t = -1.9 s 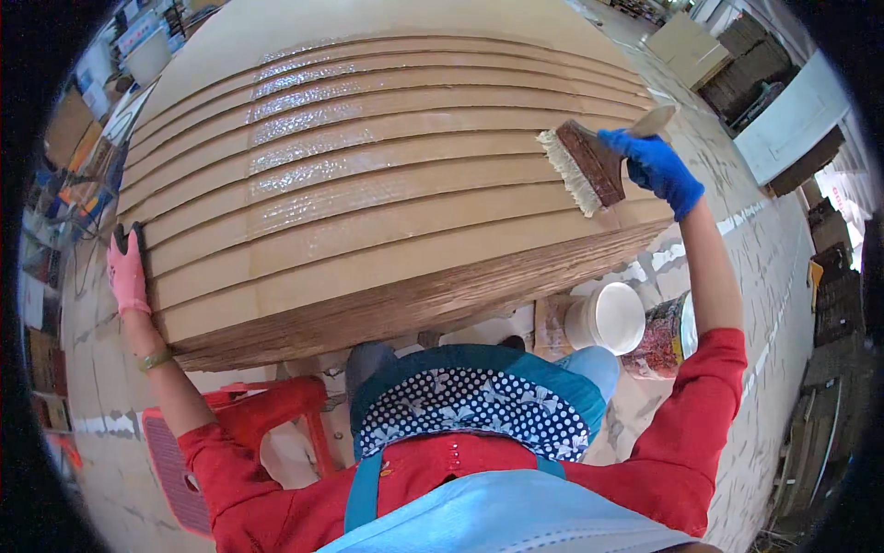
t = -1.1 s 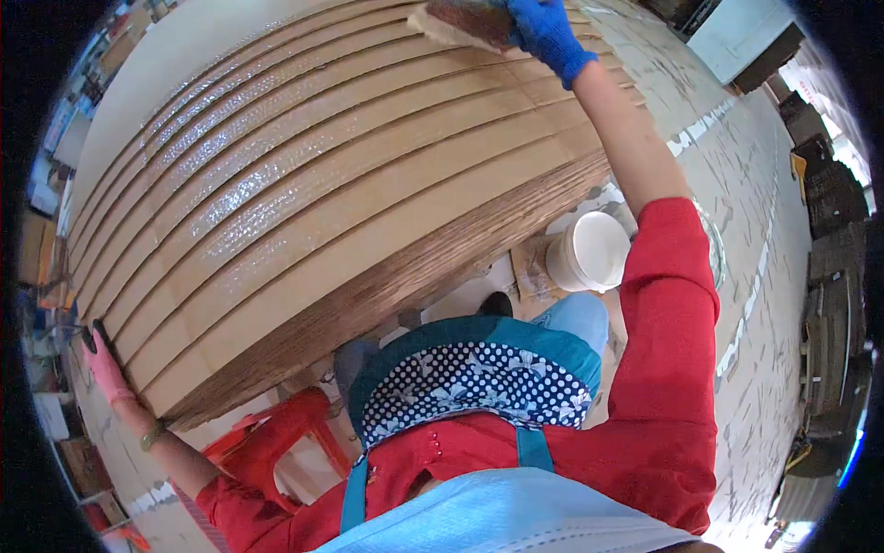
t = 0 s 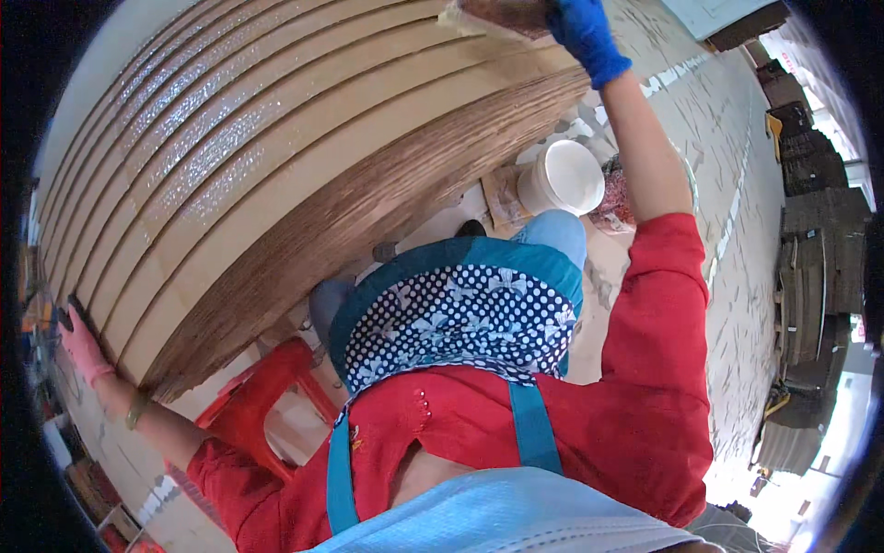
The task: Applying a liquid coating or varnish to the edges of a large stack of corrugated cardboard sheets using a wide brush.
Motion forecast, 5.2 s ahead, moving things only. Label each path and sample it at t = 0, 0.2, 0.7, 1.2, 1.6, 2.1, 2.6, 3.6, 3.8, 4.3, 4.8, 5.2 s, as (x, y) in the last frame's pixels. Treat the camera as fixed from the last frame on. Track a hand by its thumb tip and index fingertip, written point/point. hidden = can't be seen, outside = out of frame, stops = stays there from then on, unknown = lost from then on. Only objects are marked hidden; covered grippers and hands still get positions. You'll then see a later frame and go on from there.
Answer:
wide wooden-handled brush: (522, 12) (521, 73) (395, 159) (337, 51) (323, 124) (268, 195) (224, 273) (230, 311) (173, 221) outside outside (488, 6)
right hand: (540, 11)/(530, 10) (530, 57)/(519, 60) (417, 128)/(413, 134) (321, 8)/(336, 21) (342, 121)/(347, 123) (185, 78)/(197, 77) (233, 280)/(237, 281) (203, 286)/(205, 285) (171, 235)/(174, 230) (427, 5)/(420, 6) outside (519, 8)/outside

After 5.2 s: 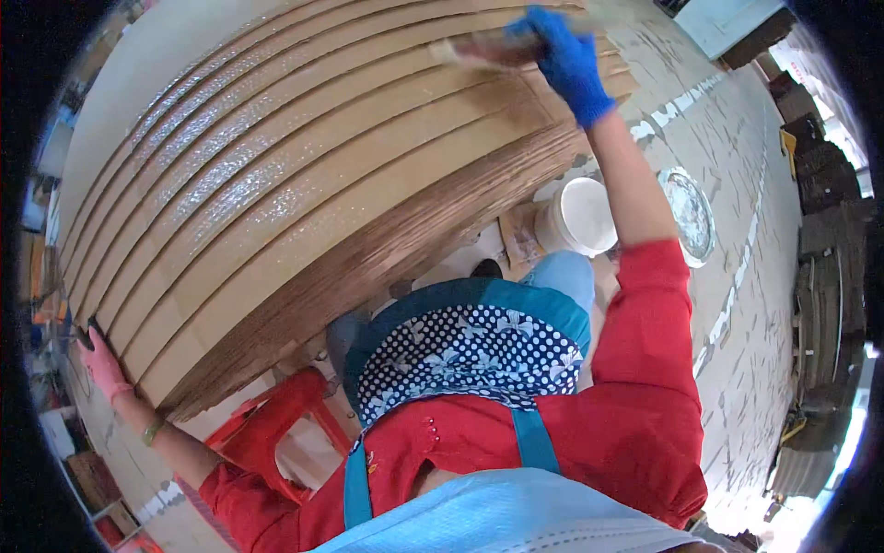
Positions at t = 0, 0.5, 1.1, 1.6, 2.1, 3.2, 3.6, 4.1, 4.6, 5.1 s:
wide wooden-handled brush: (511, 47) (522, 51) (348, 52) (266, 71) (472, 4) (376, 275) (298, 173) (247, 303) (500, 308) (552, 273)
left hand: (91, 323)/(80, 326) (92, 317)/(80, 322) (92, 317)/(80, 321) (91, 315)/(81, 320) (90, 316)/(79, 324) (92, 309)/(76, 320) (93, 304)/(78, 315) unknown
right hand: (542, 49)/(535, 31) (557, 38)/(540, 28) (359, 38)/(357, 42) (285, 23)/(304, 28) outside (402, 258)/(393, 265) (321, 160)/(322, 155) (232, 309)/(227, 309) (527, 305)/(521, 302) (565, 267)/(566, 271)

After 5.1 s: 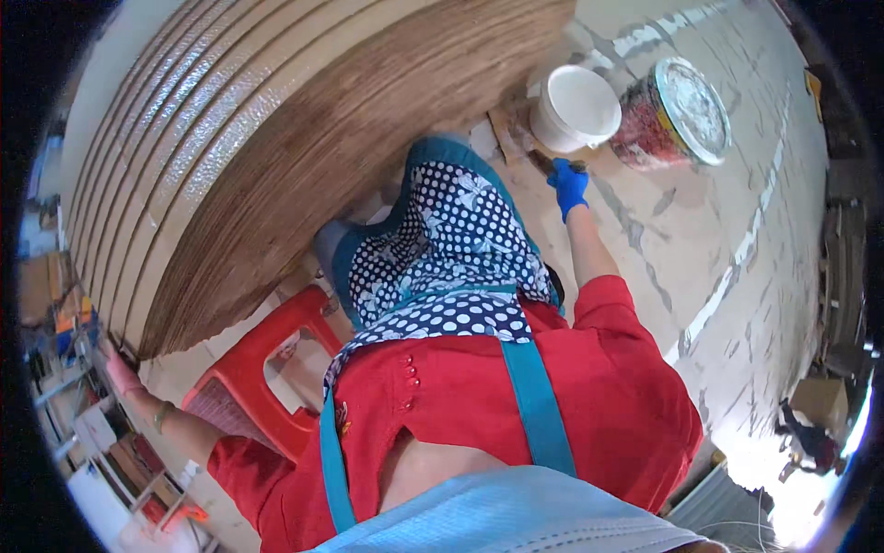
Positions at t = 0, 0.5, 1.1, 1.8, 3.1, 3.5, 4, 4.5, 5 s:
wide wooden-handled brush: (544, 163) (523, 135) (516, 129) stops
fanned bunch of cardboard sheets: (200, 80) (200, 80) (200, 80) (207, 30) (238, 70) (214, 66) (237, 34) (229, 17) (251, 35)
left hand: (114, 334)/(112, 331) (128, 337)/(136, 347) (105, 358)/(113, 344) (102, 373)/(92, 374) (108, 332)/(115, 336) (110, 334)/(111, 347) (112, 335)/(111, 308) (113, 354)/(102, 339) (117, 349)/(117, 356)
right hand: (560, 157)/(561, 161) (523, 121)/(519, 114) (592, 26)/(576, 26) outside outside outside outside outside outside

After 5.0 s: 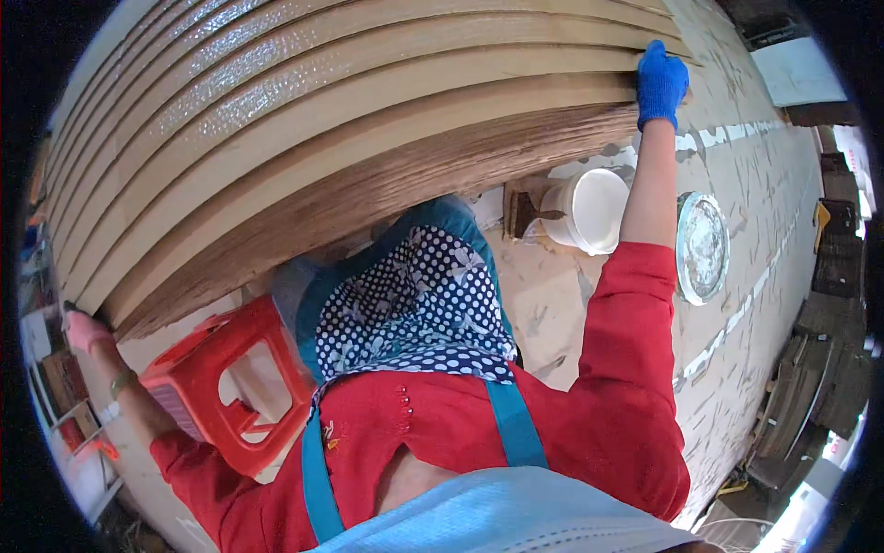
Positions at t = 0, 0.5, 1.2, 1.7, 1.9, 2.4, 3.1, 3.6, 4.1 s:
fanned bunch of cardboard sheets: (304, 28) (309, 51) (270, 41) (295, 12) outside (304, 19) (286, 61) (282, 49) (294, 20)
left hand: (76, 304)/(74, 308) (77, 288)/(82, 296) (78, 295)/(77, 305) (75, 295)/(64, 286) (51, 306)/(44, 301) (79, 290)/(72, 297) (82, 305)/(91, 308) (69, 322)/(66, 304) (72, 298)/(64, 299)
right hand: (655, 45)/(658, 57) (657, 53)/(658, 67) (664, 74)/(660, 99) (687, 100)/(672, 101) (693, 79)/(681, 75) (658, 54)/(659, 60) (696, 86)/(678, 99) (660, 95)/(652, 87) (702, 73)/(677, 65)

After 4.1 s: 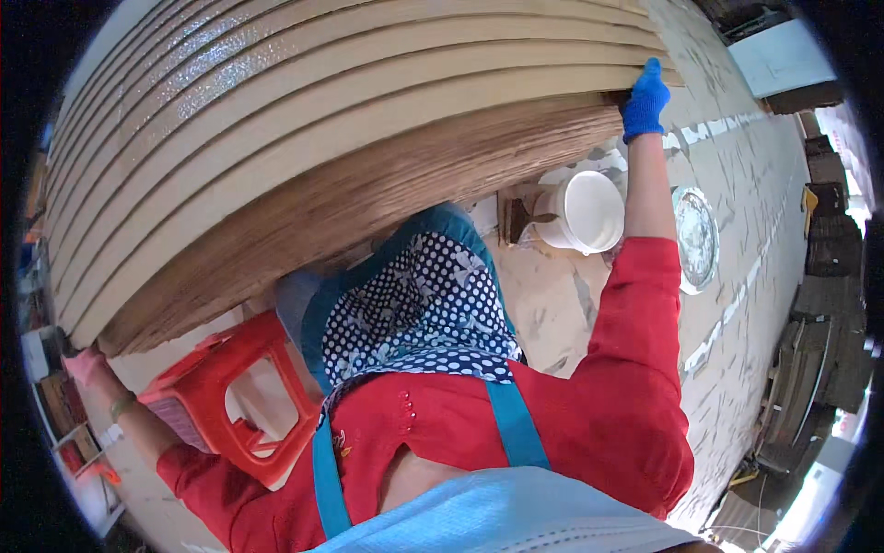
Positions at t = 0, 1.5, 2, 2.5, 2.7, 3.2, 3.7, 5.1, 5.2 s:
fanned bunch of cardboard sheets: (283, 39) (302, 48) (292, 53) (330, 88) (271, 101) (235, 55) (269, 42) outside outside
left hand: (69, 327)/(61, 328) (99, 320)/(88, 309) (100, 313)/(88, 309) (148, 334)/(133, 331) (93, 335)/(91, 335) unknown
right hand: (663, 57)/(639, 54) (650, 87)/(663, 83) (655, 60)/(644, 60) (653, 73)/(655, 79) (621, 51)/(625, 61) (627, 12)/(646, 7) (625, 24)/(622, 37) outside/(609, 12) (614, 2)/(616, 12)

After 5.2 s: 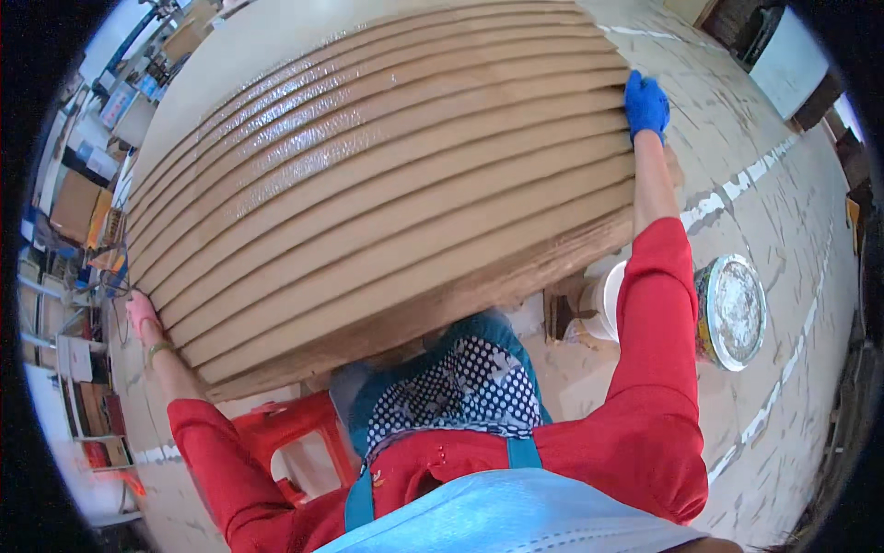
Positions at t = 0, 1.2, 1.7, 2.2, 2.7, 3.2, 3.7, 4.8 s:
left hand: (133, 290)/(134, 303) (154, 265)/(152, 279) (145, 272)/(138, 288) (145, 273)/(137, 287) (144, 275)/(135, 288) (146, 274)/(135, 286) (145, 274)/(135, 286) (148, 281)/(143, 289)
right hand: (637, 82)/(643, 93) (429, 387)/(429, 375) stops

